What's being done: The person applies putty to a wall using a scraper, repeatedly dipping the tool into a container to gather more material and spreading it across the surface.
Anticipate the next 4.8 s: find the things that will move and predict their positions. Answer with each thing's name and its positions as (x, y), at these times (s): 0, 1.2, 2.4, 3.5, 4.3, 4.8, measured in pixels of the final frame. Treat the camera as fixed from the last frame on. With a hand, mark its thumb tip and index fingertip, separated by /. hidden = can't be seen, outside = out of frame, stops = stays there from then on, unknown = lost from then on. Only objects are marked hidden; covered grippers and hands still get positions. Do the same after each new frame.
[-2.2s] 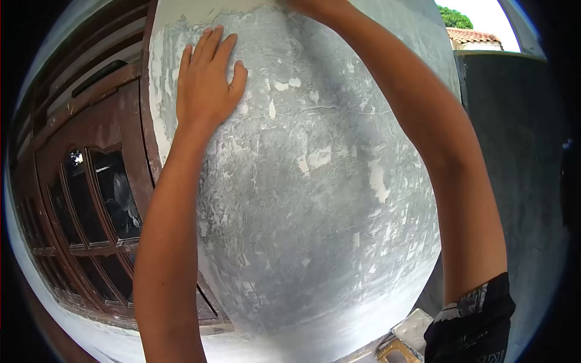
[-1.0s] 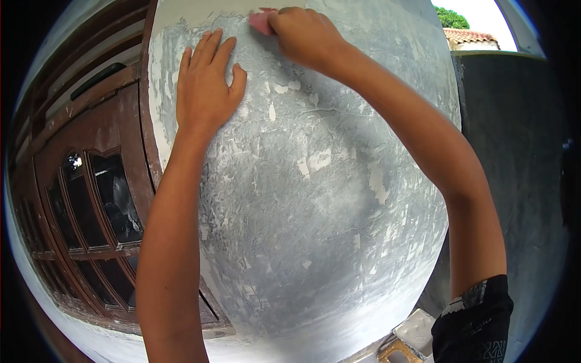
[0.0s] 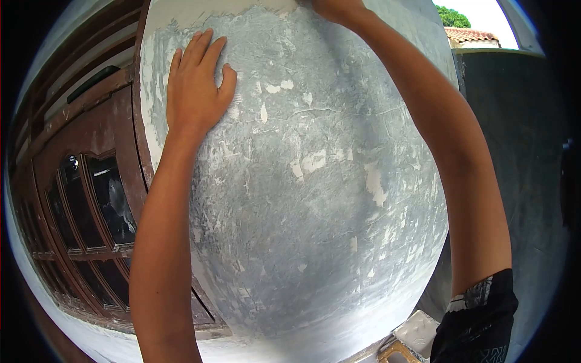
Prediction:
red plastic putty scraper: hidden (265, 32) hidden (269, 1) (268, 17) (262, 9)
right hand: outside/(314, 0) (289, 38)/(282, 36) outside (266, 0)/(273, 3) (288, 31)/(284, 28) (268, 13)/(270, 13)

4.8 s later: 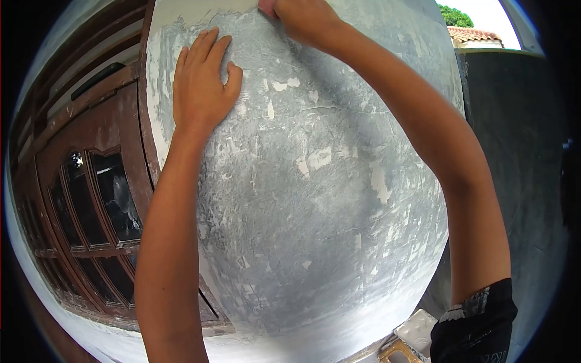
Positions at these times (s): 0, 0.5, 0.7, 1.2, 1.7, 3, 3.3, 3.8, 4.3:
red plastic putty scraper: (268, 7) (282, 25) (289, 35) (303, 26) (304, 8) hidden (281, 20) (281, 22) (272, 27)
right hand: (274, 12)/(276, 12) outside (312, 34)/(307, 31) (321, 33)/(318, 30) (317, 18)/(315, 18) outside (304, 29)/(298, 25) (294, 29)/(288, 24) (289, 38)/(283, 33)

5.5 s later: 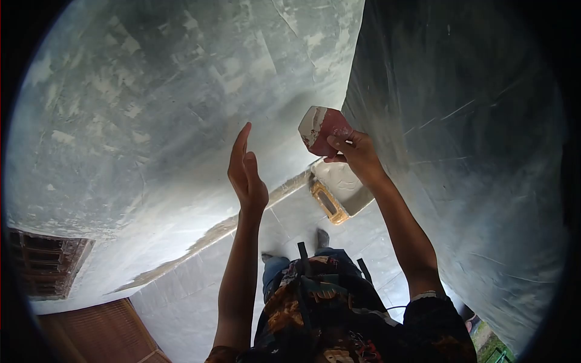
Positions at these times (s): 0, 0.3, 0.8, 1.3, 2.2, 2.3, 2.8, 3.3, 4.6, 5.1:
red plastic putty scraper: (324, 131) (341, 161) (333, 184) (327, 191) (330, 219) (328, 220) (356, 202) (338, 180) (346, 180) (358, 190)
left hand: (243, 150)/(242, 125) (296, 160)/(294, 150) (306, 192)/(305, 187) (308, 210)/(307, 203) (308, 214)/(308, 208) (308, 214)/(308, 209) (309, 216)/(308, 209) (309, 219)/(308, 212) unknown
right hand: (326, 137)/(322, 135) (341, 168)/(343, 170) (334, 191)/(335, 190) (330, 198)/(331, 196) (333, 220)/(332, 223) (332, 221)/(331, 225) (358, 201)/(357, 199) (343, 183)/(343, 183) (349, 179)/(349, 177) (358, 188)/(357, 188)

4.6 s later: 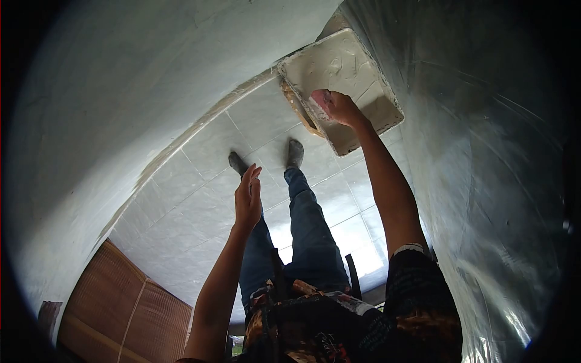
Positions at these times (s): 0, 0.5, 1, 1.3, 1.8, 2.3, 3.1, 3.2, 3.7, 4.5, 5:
red plastic putty scraper: (321, 102) (338, 120) (352, 124) (339, 159) hidden hidden hidden hidden hidden hidden hidden
right hand: (328, 103)/(328, 97) (340, 119)/(338, 114) (369, 126)/(357, 120) (371, 183)/(348, 151) unknown

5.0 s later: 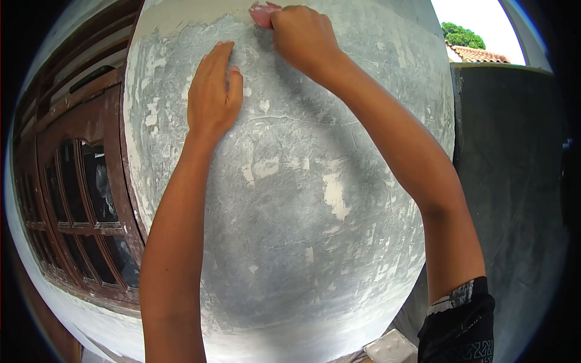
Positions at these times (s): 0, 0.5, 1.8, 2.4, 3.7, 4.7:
red plastic putty scraper: (264, 15) (258, 11) (268, 19) (249, 15) (276, 15) (302, 13)
right hand: (278, 24)/(274, 27) (278, 18)/(269, 18) (272, 20)/(276, 24) (255, 14)/(262, 22) (281, 16)/(281, 17) (299, 10)/(309, 17)

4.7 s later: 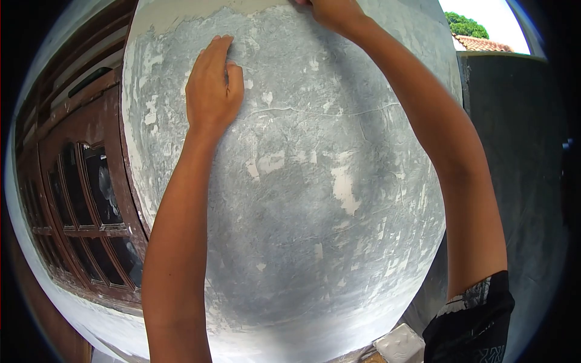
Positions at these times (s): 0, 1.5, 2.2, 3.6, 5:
red plastic putty scraper: (302, 2) outside (276, 24) (264, 19) hidden
right hand: outside/(310, 6) outside/(303, 2) (300, 29)/(297, 29) (269, 19)/(275, 22) outside

